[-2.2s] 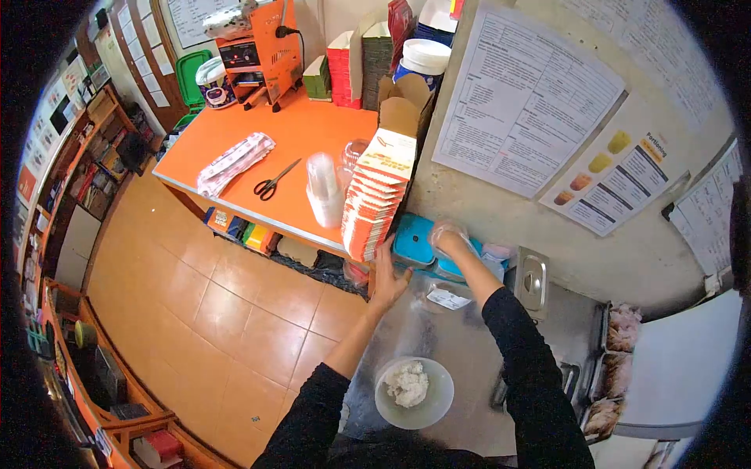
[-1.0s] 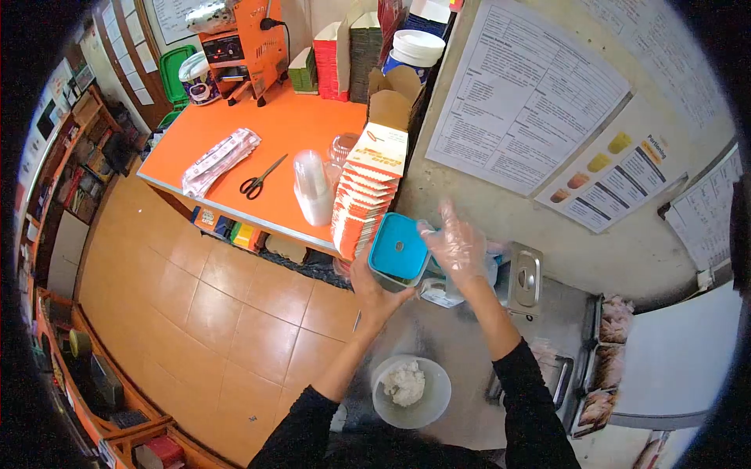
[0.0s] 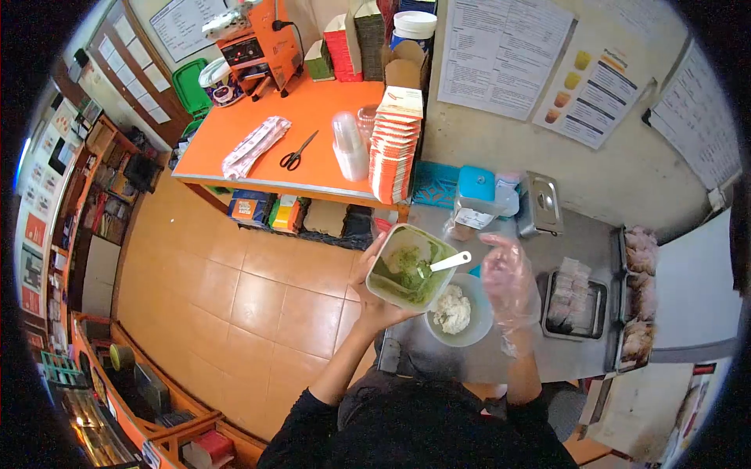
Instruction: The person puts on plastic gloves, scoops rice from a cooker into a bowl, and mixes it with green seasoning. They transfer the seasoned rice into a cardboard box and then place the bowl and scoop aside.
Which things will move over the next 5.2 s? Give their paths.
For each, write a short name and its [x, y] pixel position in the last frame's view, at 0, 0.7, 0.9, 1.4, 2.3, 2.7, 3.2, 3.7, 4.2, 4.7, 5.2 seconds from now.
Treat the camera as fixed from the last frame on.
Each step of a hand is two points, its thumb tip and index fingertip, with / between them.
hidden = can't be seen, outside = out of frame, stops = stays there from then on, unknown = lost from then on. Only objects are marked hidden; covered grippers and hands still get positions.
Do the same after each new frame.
green seasoning container: [411, 269] [412, 293] [410, 313] [418, 323] [416, 325] [415, 337] [417, 324] [418, 318] [422, 313] [436, 312] [440, 296]
small white spoon: [446, 264] [400, 284] [401, 301] [428, 305] [424, 297] [415, 358] hidden hidden hidden hidden [439, 302]
left hand: [437, 298]/[382, 255] [432, 336]/[370, 289] [422, 358]/[377, 299] [416, 369]/[397, 290] [422, 368]/[386, 307] [414, 382]/[401, 317] [434, 358]/[377, 322] [421, 352]/[383, 307] [422, 344]/[397, 299] [436, 324]/[415, 315] [446, 321]/[417, 284]
right hand: [484, 260]/[485, 246] [414, 326]/[393, 309] [418, 343]/[394, 332] [445, 351]/[432, 336] [437, 343]/[420, 326] [417, 358]/[412, 343] [405, 330]/[408, 315] [411, 343]/[414, 332] [434, 329]/[431, 315] [437, 327]/[438, 316] [450, 310]/[451, 304]

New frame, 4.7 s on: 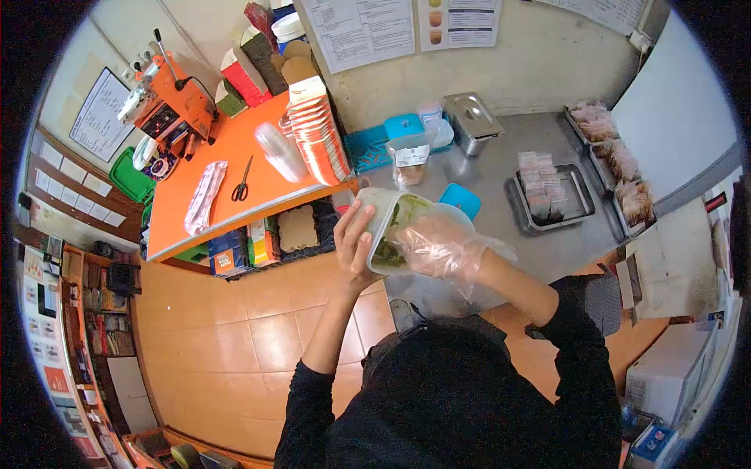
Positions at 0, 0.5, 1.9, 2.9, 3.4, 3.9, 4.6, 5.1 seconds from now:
green seasoning container: [393, 230] [382, 209] [389, 179] [381, 176] [385, 178] [382, 178] [398, 186] [401, 183]
small white spoon: hidden [388, 217] hidden hidden hidden hidden hidden [412, 196]
left hand: [407, 248]/[368, 234] [409, 236]/[350, 202] [418, 235]/[366, 161] [404, 207]/[367, 179] [410, 207]/[371, 183] [419, 202]/[362, 183] [423, 212]/[369, 182] [417, 218]/[371, 173]
right hand: [409, 251]/[406, 242] [401, 219]/[401, 215] [393, 176]/[395, 171] [411, 186]/[417, 186] [406, 192]/[407, 185] [388, 179]/[382, 174] [392, 191]/[395, 191] [412, 217]/[418, 214]

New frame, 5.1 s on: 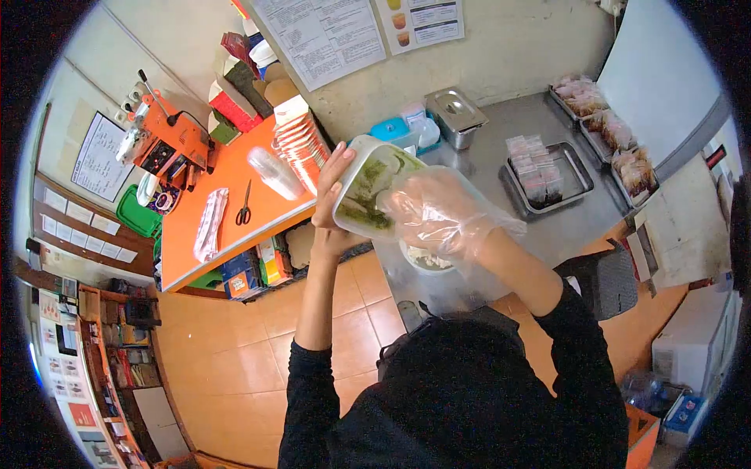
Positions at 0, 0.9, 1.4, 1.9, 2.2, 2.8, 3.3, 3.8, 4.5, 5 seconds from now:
green seasoning container: [373, 186] [418, 197] [428, 213] [410, 207] [398, 206] [400, 214] [398, 218] [388, 223] [359, 165] [362, 164]
blue container lid: [460, 195] [460, 195] [460, 195] [460, 195] [460, 195] [460, 195] [460, 195] [460, 195] [420, 113] [355, 149]
small white spoon: [387, 197] hidden hidden hidden hidden hidden hidden [407, 241] [349, 158] hidden
left hand: [398, 218]/[339, 182] [413, 216]/[419, 208] [414, 227]/[431, 226] [408, 225]/[425, 221] [403, 229]/[416, 218] [413, 236]/[412, 221] [403, 236]/[408, 228] [413, 243]/[364, 217] [376, 172]/[336, 173] [375, 154]/[337, 166]
right hand: [390, 217]/[396, 214] [425, 221]/[428, 208] [427, 239]/[428, 225] [429, 231]/[428, 219] [428, 239]/[429, 228] [419, 229]/[420, 229] [434, 240]/[435, 234] [440, 214]/[436, 199] [439, 110]/[445, 106] [360, 133]/[362, 128]

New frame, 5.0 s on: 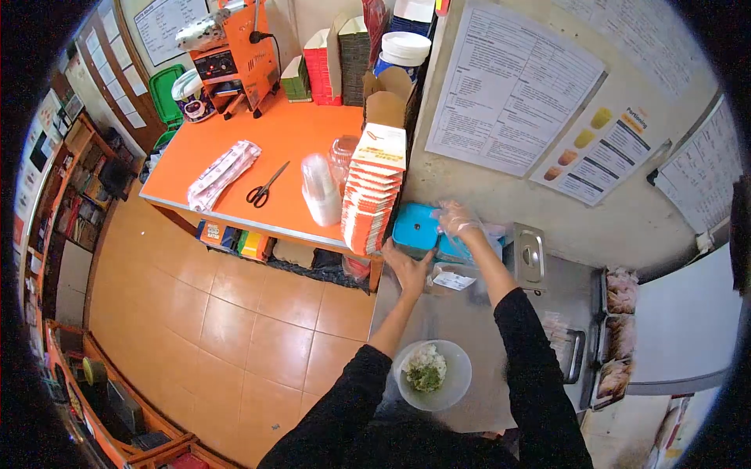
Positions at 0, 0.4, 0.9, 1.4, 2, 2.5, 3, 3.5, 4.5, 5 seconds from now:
translucent plastic bowl of rice: [432, 375] [432, 375] [422, 383] [361, 440] outside outside outside [266, 456] [252, 331] [392, 362]
left hand: [433, 250]/[390, 237] [421, 292]/[389, 272] [402, 408]/[382, 368] [361, 465]/[320, 452] outside outside outside outside/[245, 457] [225, 346]/[222, 306] [355, 350]/[386, 329]
right hand: [433, 215]/[436, 208] [475, 301]/[475, 303] [414, 384]/[408, 362] [344, 450]/[336, 429] outside outside outside [263, 465]/[263, 453] [251, 330]/[256, 318] [365, 352]/[383, 341]

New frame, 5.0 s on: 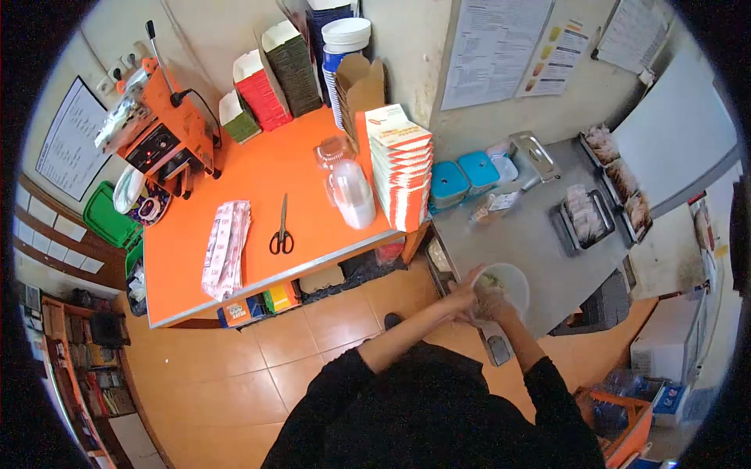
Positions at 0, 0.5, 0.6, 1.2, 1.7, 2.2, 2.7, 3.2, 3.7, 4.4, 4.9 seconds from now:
translucent plastic bowl of rice: [496, 294] [529, 301] [533, 303] [535, 308] [533, 308] [534, 299] [526, 300] [529, 305] [536, 308] [539, 309] [555, 313]
brown cardboard food box: [361, 86] [361, 86] [361, 86] [358, 75] [351, 35] [509, 230] [508, 252] stops
left hand: [471, 303]/[479, 272] [397, 132]/[397, 123] [363, 84]/[360, 75] [355, 83]/[357, 80] [342, 52]/[350, 39] [489, 261]/[508, 252] [521, 311]/[514, 292] [523, 318]/[518, 292] [525, 320]/[518, 289] [546, 319]/[564, 288] [537, 316]/[563, 289]
right hand: [469, 304]/[474, 286] [519, 308]/[523, 292] [523, 307]/[526, 291] [522, 303]/[531, 293] [527, 307]/[538, 291] [523, 302]/[535, 289] [508, 310]/[510, 294] [520, 304]/[522, 298] [525, 314]/[526, 306] [514, 307]/[519, 303] [541, 303]/[551, 292]

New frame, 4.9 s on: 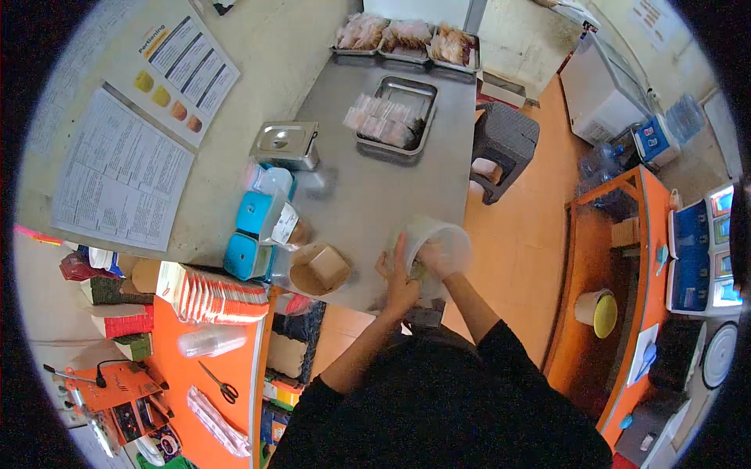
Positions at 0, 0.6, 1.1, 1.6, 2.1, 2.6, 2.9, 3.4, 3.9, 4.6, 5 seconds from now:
translucent plastic bowl of rice: [433, 250] [435, 245] [432, 241] [432, 238] [427, 239] [416, 237] [420, 236] [419, 235] [426, 237] [422, 233] [428, 240]
left hand: [412, 279]/[408, 236] [411, 273]/[410, 229] [410, 269]/[404, 224] [410, 269]/[399, 224] [415, 257]/[402, 217] [403, 262]/[399, 215] [404, 259]/[393, 218] [399, 262]/[385, 219] [406, 264]/[389, 227] [405, 254]/[381, 221] [407, 258]/[385, 220]
right hand: [416, 249]/[417, 227] [414, 251]/[422, 235] [409, 244]/[415, 227] [420, 241]/[425, 222] [406, 248]/[413, 225] [395, 242]/[399, 219] [400, 241]/[405, 225] [406, 230]/[406, 224] [401, 232]/[407, 221] [417, 242]/[418, 231] [432, 234]/[432, 231]

